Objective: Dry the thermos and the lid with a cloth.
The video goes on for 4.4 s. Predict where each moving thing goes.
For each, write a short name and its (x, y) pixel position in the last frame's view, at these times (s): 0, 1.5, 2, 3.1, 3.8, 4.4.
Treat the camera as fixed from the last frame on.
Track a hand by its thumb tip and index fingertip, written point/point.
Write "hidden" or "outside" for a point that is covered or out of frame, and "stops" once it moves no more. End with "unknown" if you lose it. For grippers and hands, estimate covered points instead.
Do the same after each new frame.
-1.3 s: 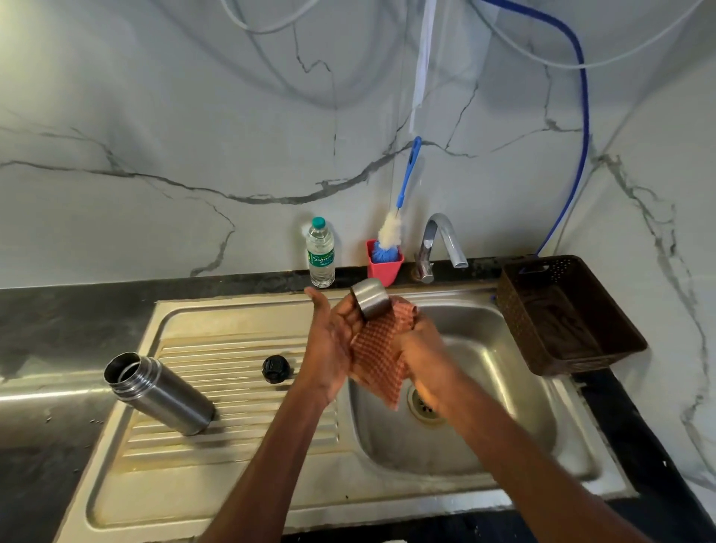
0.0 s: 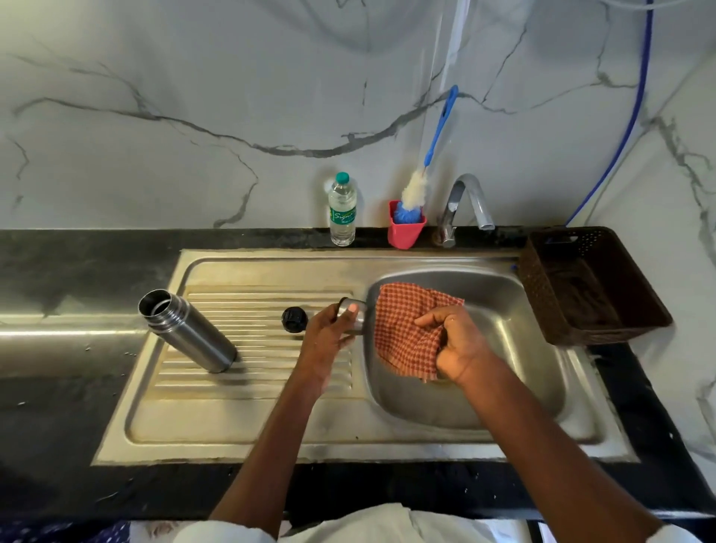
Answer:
steel cup lid with black lining: (351, 315) (257, 367) (262, 370) stops
black thermos stopper: (294, 319) (294, 319) (294, 319) (366, 314) (398, 301) (410, 298)
red checkered cloth: (409, 329) (322, 369) (347, 352) (431, 324) (446, 303) (433, 302)
left hand: (358, 306)/(364, 311) (276, 379)/(240, 352) (282, 354)/(248, 336) (390, 324)/(371, 304) (393, 284)/(400, 289) (417, 302)/(405, 290)
right hand: (416, 331)/(406, 310) (330, 370)/(320, 352) (351, 349)/(350, 331) (429, 305)/(432, 307) (446, 292)/(454, 280) (430, 301)/(423, 272)

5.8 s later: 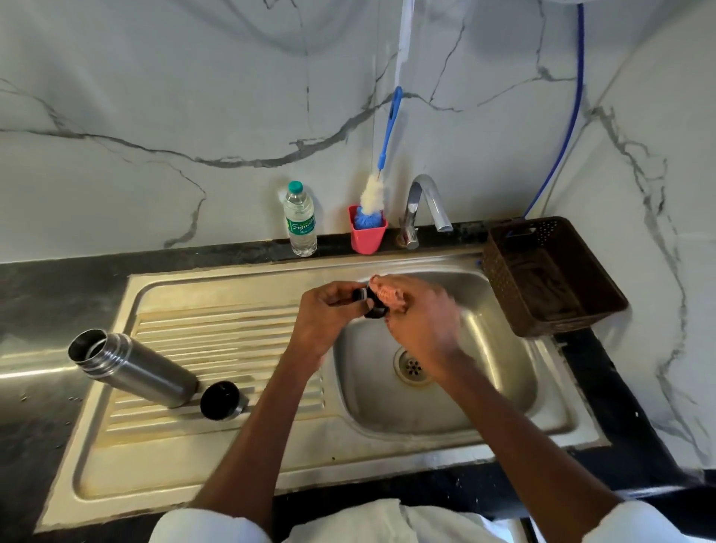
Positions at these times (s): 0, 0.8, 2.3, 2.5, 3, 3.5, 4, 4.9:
black thermos stopper: (371, 302) (386, 300) (370, 280) (368, 264) (364, 279) (376, 276) (372, 273) (367, 260)
red checkered cloth: (390, 296) (408, 312) (402, 299) (397, 305) (393, 284) (400, 287) (392, 272) (391, 286)
left hand: (374, 303)/(366, 289) (382, 304)/(374, 285) (366, 288)/(351, 275) (366, 272)/(353, 262) (377, 287)/(368, 265) (363, 288)/(360, 268) (360, 284)/(357, 264) (352, 272)/(349, 249)
right hand: (394, 307)/(382, 279) (409, 301)/(398, 284) (402, 295)/(391, 278) (397, 302)/(389, 288) (396, 295)/(388, 263) (398, 269)/(383, 258) (392, 275)/(376, 247) (383, 260)/(372, 246)

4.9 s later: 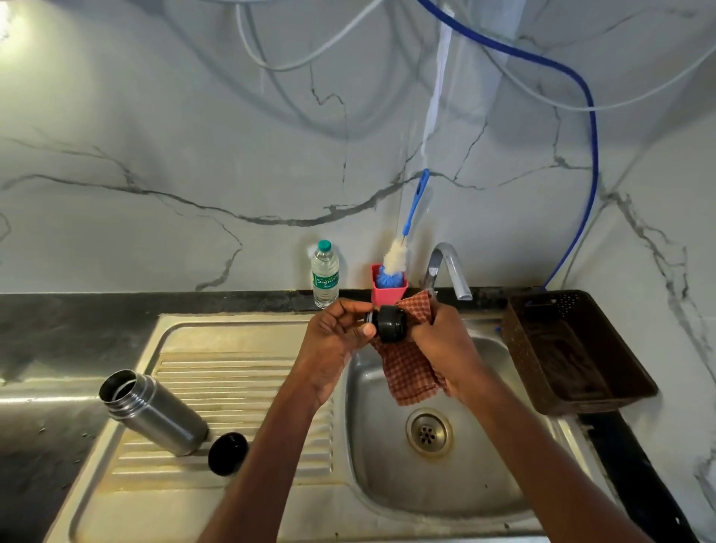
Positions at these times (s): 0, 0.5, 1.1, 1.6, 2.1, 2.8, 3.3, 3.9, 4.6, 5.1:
black thermos stopper: (388, 324) (389, 330) (371, 309) (375, 310) (378, 314) (372, 313) (395, 326) (383, 356) (293, 406) (288, 421)
red checkered cloth: (411, 352) (415, 345) (428, 328) (402, 319) (396, 313) (388, 319) (405, 381) (398, 382) (357, 423) (344, 417)
left hand: (373, 333)/(372, 312) (374, 336)/(374, 314) (363, 321)/(356, 300) (365, 314)/(361, 300) (365, 316)/(362, 304) (373, 319)/(364, 309) (385, 340)/(379, 320) (372, 363)/(365, 346) (290, 410)/(289, 396) (288, 423)/(284, 400)
right hand: (403, 324)/(394, 310) (407, 319)/(390, 306) (431, 314)/(422, 295) (401, 322)/(383, 290) (404, 314)/(382, 289) (402, 337)/(390, 290) (411, 369)/(396, 346) (404, 365)/(384, 339) (356, 401)/(355, 389) (351, 402)/(349, 390)

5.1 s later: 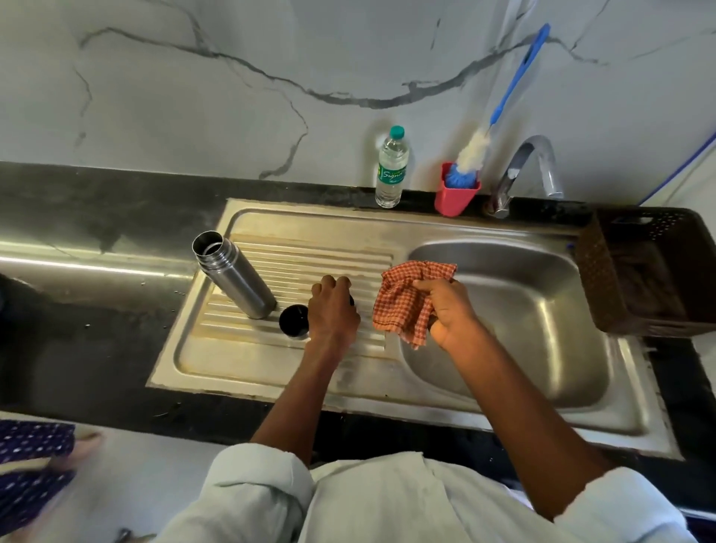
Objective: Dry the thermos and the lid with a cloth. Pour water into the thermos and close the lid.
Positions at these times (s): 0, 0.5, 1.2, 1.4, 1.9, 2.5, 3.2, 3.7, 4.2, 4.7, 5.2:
red checkered cloth: (408, 299) (439, 301) (474, 300) (480, 303) (512, 287) (639, 249) (618, 266) (639, 273) stops
teal bottle cap: (397, 132) (397, 132) (397, 132) (397, 132) (397, 132) (397, 132) (397, 132) (397, 132) (397, 132) (397, 132) (408, 144)
left hand: (348, 303)/(345, 285) (423, 282)/(414, 284) (450, 266)/(452, 257) (444, 271)/(445, 267) (504, 267)/(503, 279) (653, 238)/(645, 232) (632, 280)/(626, 270) (493, 271)/(507, 257) (356, 250)/(352, 236) (350, 259)/(342, 239) (352, 254)/(344, 236)
right hand: (412, 290)/(410, 281) (443, 289)/(444, 275) (467, 271)/(454, 279) (473, 275)/(469, 286) (532, 272)/(531, 268) outside (637, 283)/(642, 266) (557, 260)/(547, 256) (424, 255)/(420, 242) (374, 186)/(404, 171) (375, 173)/(398, 173)

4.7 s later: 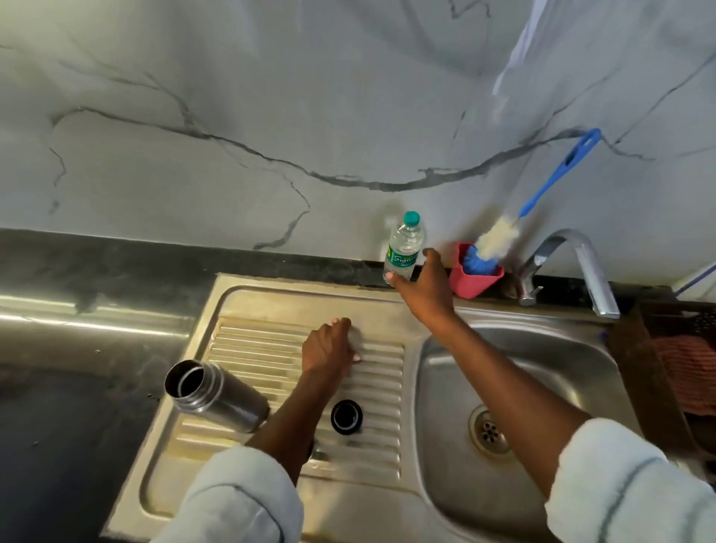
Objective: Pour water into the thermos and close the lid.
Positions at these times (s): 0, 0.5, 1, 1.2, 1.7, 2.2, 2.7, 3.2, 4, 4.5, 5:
steel thermos flask: (218, 396) (218, 396) (218, 396) (218, 396) (218, 396) (218, 396) (218, 396) (218, 396) (218, 396) (229, 368) (397, 331)
clear plastic water bottle with green label: (404, 251) (407, 264) (467, 358) (498, 397) (539, 443) (538, 441) (496, 448) (435, 479) (386, 432) (345, 413) (517, 385)
teal bottle cap: (412, 218) (426, 233) (486, 289) (498, 319) (550, 376) (529, 370) (428, 451) (369, 497) (365, 500) stops
left hand: (356, 352)/(346, 326) (358, 346)/(349, 322) (452, 305)/(458, 294) (513, 313)/(514, 303) (554, 362)/(565, 348) (512, 356)/(525, 337) (472, 377)/(452, 394) (360, 482)/(368, 493) (226, 446)/(194, 444) (254, 386)/(213, 371) (432, 362)/(404, 320)
right hand: (385, 275)/(418, 256) (386, 260)/(411, 257) (445, 352)/(460, 319) (472, 391)/(479, 349) (506, 444)/(509, 396) (501, 445)/(506, 387) (466, 478)/(475, 426) (408, 511)/(415, 451) (343, 457)/(374, 408) (296, 428)/(333, 391) (475, 373)/(516, 344)

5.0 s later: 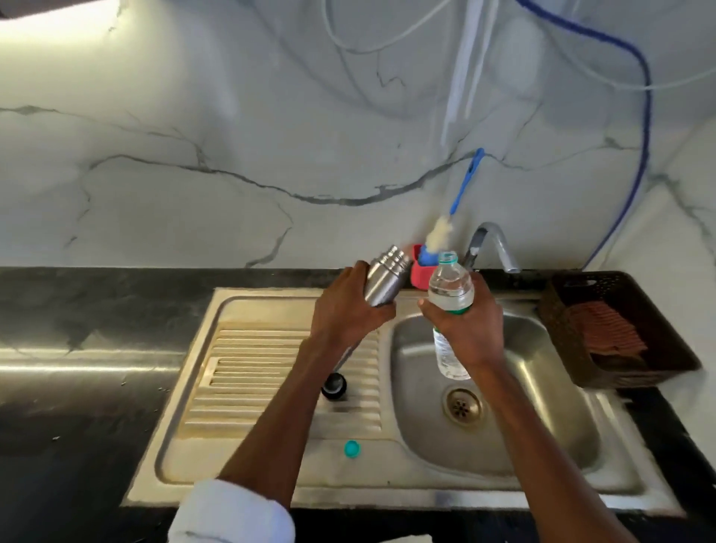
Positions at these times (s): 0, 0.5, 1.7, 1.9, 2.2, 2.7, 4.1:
steel thermos flask: (368, 300) (395, 326) (410, 320) stops
clear plastic water bottle with green label: (452, 316) (507, 351) (514, 288) (511, 284) (512, 275) (516, 263) (515, 252)
left hand: (392, 308)/(370, 281) (414, 340)/(429, 313) (435, 333)/(412, 301) stops
right hand: (420, 306)/(445, 284) (478, 340)/(501, 326) (482, 302)/(483, 260) (481, 300)/(479, 254) (480, 292)/(479, 245) (480, 287)/(484, 241) (493, 276)/(479, 226)

